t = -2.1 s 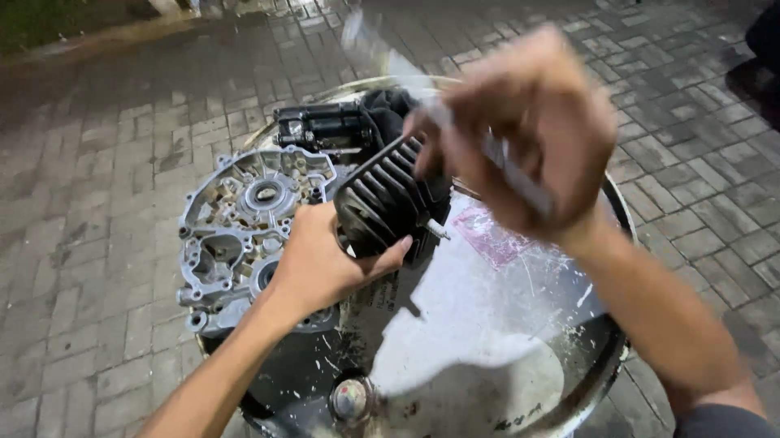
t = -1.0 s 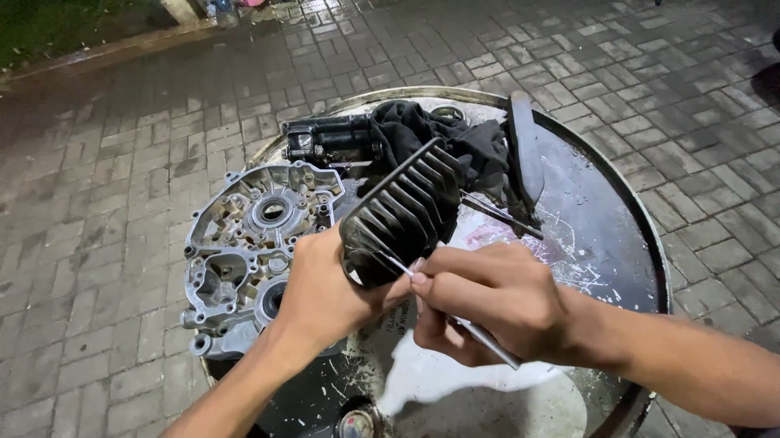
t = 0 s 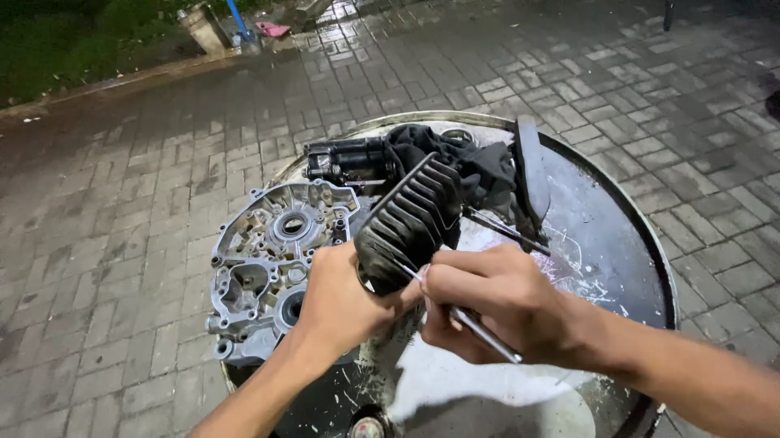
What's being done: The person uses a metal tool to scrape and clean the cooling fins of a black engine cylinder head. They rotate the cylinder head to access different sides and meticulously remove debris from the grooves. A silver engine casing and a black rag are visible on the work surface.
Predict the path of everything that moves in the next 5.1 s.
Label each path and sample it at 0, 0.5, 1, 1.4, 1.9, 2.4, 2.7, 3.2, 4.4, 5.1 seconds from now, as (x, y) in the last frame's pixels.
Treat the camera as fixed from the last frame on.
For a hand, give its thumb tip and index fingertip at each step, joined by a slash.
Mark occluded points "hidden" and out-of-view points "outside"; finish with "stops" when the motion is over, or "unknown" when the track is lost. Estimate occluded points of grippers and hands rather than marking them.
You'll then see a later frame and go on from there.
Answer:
black finned cylinder head: (409, 224) (411, 228) (404, 227) (405, 226) (410, 230) (411, 231) (405, 224) (407, 227) (400, 279) (419, 207)
thin metal scraping tool: (453, 309) (458, 326) (452, 325) (450, 320) (444, 308) (449, 312) (459, 316) (449, 299) (358, 244) (376, 265)
left hand: (422, 286)/(382, 291) (421, 286)/(383, 292) (420, 273)/(373, 291) (420, 275)/(374, 288) (422, 281)/(372, 290) (416, 288)/(375, 291) (417, 283)/(391, 293) (413, 295)/(377, 286) (404, 300)/(396, 292) (407, 301)/(394, 282)
right hand: (426, 295)/(430, 305) (436, 303)/(461, 317) (436, 304)/(465, 326) (437, 304)/(456, 319) (431, 301)/(440, 304) (429, 294)/(447, 309) (434, 299)/(458, 317) (414, 288)/(406, 273) (363, 290)/(381, 260) (388, 250)/(383, 268)

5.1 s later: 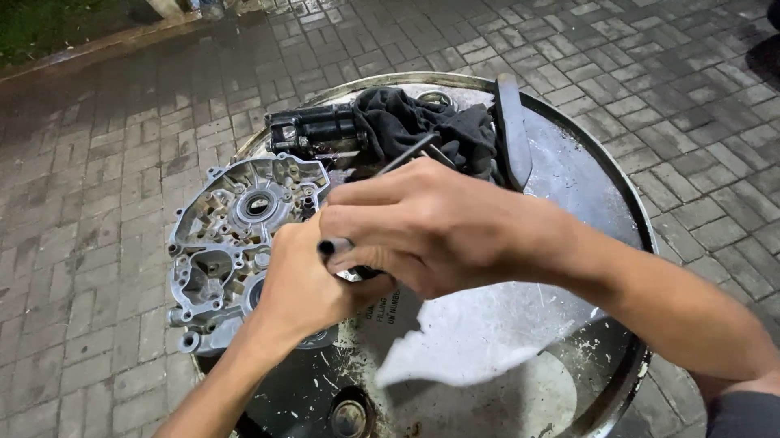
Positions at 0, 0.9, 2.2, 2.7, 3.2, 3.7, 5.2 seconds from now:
black finned cylinder head: (390, 176) (362, 193) (369, 195) (363, 193) stops
thin metal scraping tool: (335, 247) (426, 267) (423, 280) (418, 250) (417, 258) (420, 256) (415, 260)
left hand: (382, 279)/(367, 259) (387, 259)/(356, 214) (389, 257)/(356, 225) (394, 251)/(362, 197) (385, 254)/(359, 202) (388, 257)/(359, 202) (385, 254)/(357, 214)
right hand: (349, 229)/(344, 250) (365, 249)/(365, 244) (366, 262)/(395, 268) (370, 240)/(388, 248) (363, 235)/(393, 252) stops

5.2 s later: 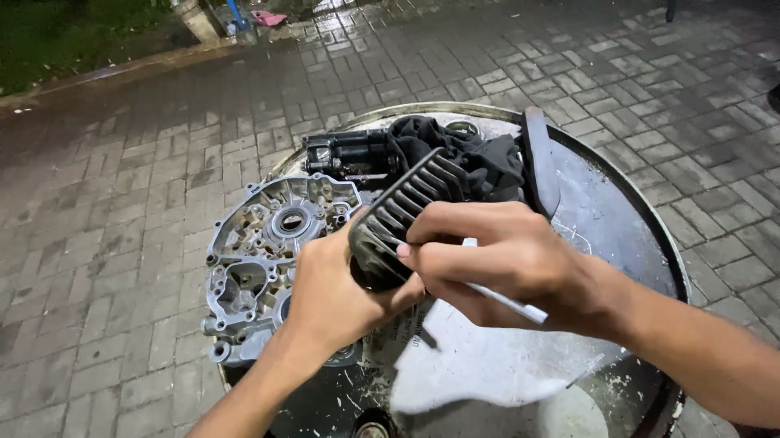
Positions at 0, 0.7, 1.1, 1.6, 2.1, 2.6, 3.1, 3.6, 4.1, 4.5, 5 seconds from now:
black finned cylinder head: (400, 219) (396, 218) (403, 224) (401, 219) (401, 220) (402, 216) (402, 221) (401, 223) (410, 221) (403, 223) (418, 237)
thin metal scraping tool: (463, 282) (459, 269) (480, 274) (469, 282) (480, 282) (478, 280) (468, 279) (464, 288) (464, 302) (466, 294) (511, 183)
left hand: (420, 275)/(394, 234) (416, 274)/(383, 246) (421, 275)/(392, 236) (415, 276)/(393, 231) (416, 274)/(391, 227) (414, 275)/(388, 238) (417, 279)/(389, 233) (419, 280)/(393, 243) (408, 287)/(393, 260) (425, 278)/(389, 257) (415, 298)/(409, 252)
right hand: (410, 253)/(446, 276) (416, 251)/(433, 261) (424, 244)/(442, 257) (421, 247)/(436, 263) (425, 244)/(451, 267) (435, 248)/(455, 274) (420, 250)/(438, 268) (418, 254)/(442, 274) (406, 277)/(428, 288) (422, 261)/(432, 272) (459, 162)/(461, 164)

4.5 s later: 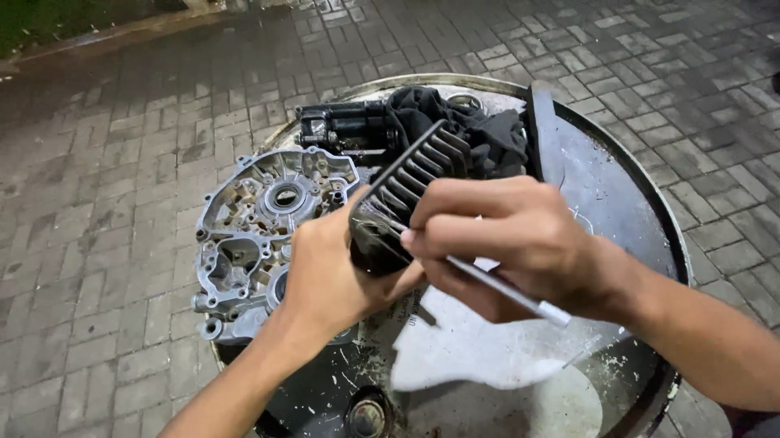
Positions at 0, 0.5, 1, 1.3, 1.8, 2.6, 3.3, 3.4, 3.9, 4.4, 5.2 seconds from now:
black finned cylinder head: (402, 197) (417, 211) (420, 219) (410, 204) (427, 234) (426, 236) (425, 238) (428, 237) (428, 239) (423, 234) (424, 232)
thin metal scraping tool: (469, 270) (521, 152) (484, 151) (472, 144) (493, 174) (488, 168) (487, 169) (496, 162) (574, 140) (559, 187) (556, 179)
left hand: (424, 255)/(387, 233) (414, 275)/(408, 227) (408, 271)/(404, 213) (408, 250)/(375, 197) (419, 270)/(392, 205) (417, 271)/(387, 208) (419, 273)/(388, 209) (420, 275)/(390, 211) (417, 285)/(394, 215) (417, 281)/(391, 211) (417, 277)/(387, 204)
right hand: (423, 235)/(433, 247) (465, 128)/(467, 130) (431, 136)/(440, 137) (429, 130)/(442, 140) (439, 160)/(444, 167) (436, 155)/(447, 167) (433, 162)/(443, 165) (442, 153)/(442, 149) (469, 151)/(445, 137) (464, 207)/(453, 211) (485, 156)/(461, 155)

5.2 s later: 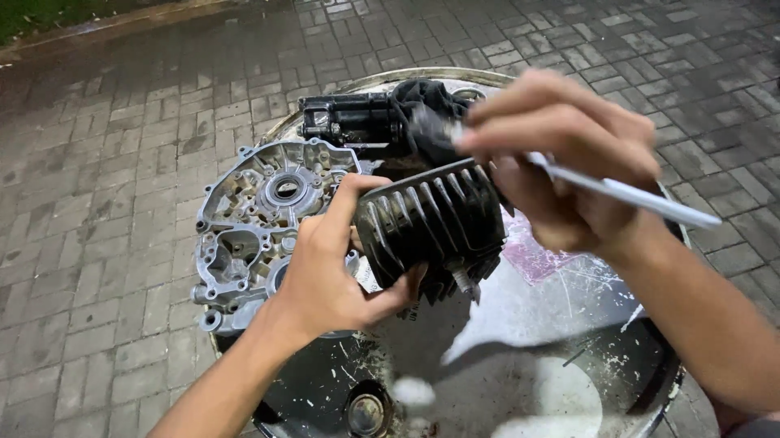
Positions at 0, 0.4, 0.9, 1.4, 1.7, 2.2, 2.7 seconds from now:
black finned cylinder head: (429, 226) (430, 222) (431, 223) (430, 230) (431, 226) (438, 226) (438, 247)
thin metal scraping tool: (567, 174) (571, 92) (468, 89) (377, 144) (368, 116) (479, 46) (515, 46)
right hand: (494, 149)/(469, 148) (486, 93)/(487, 99) (499, 51)/(471, 46) (342, 60)/(421, 75) (408, 42)/(340, 49) (457, 65)/(458, 50) (502, 48)/(497, 83)

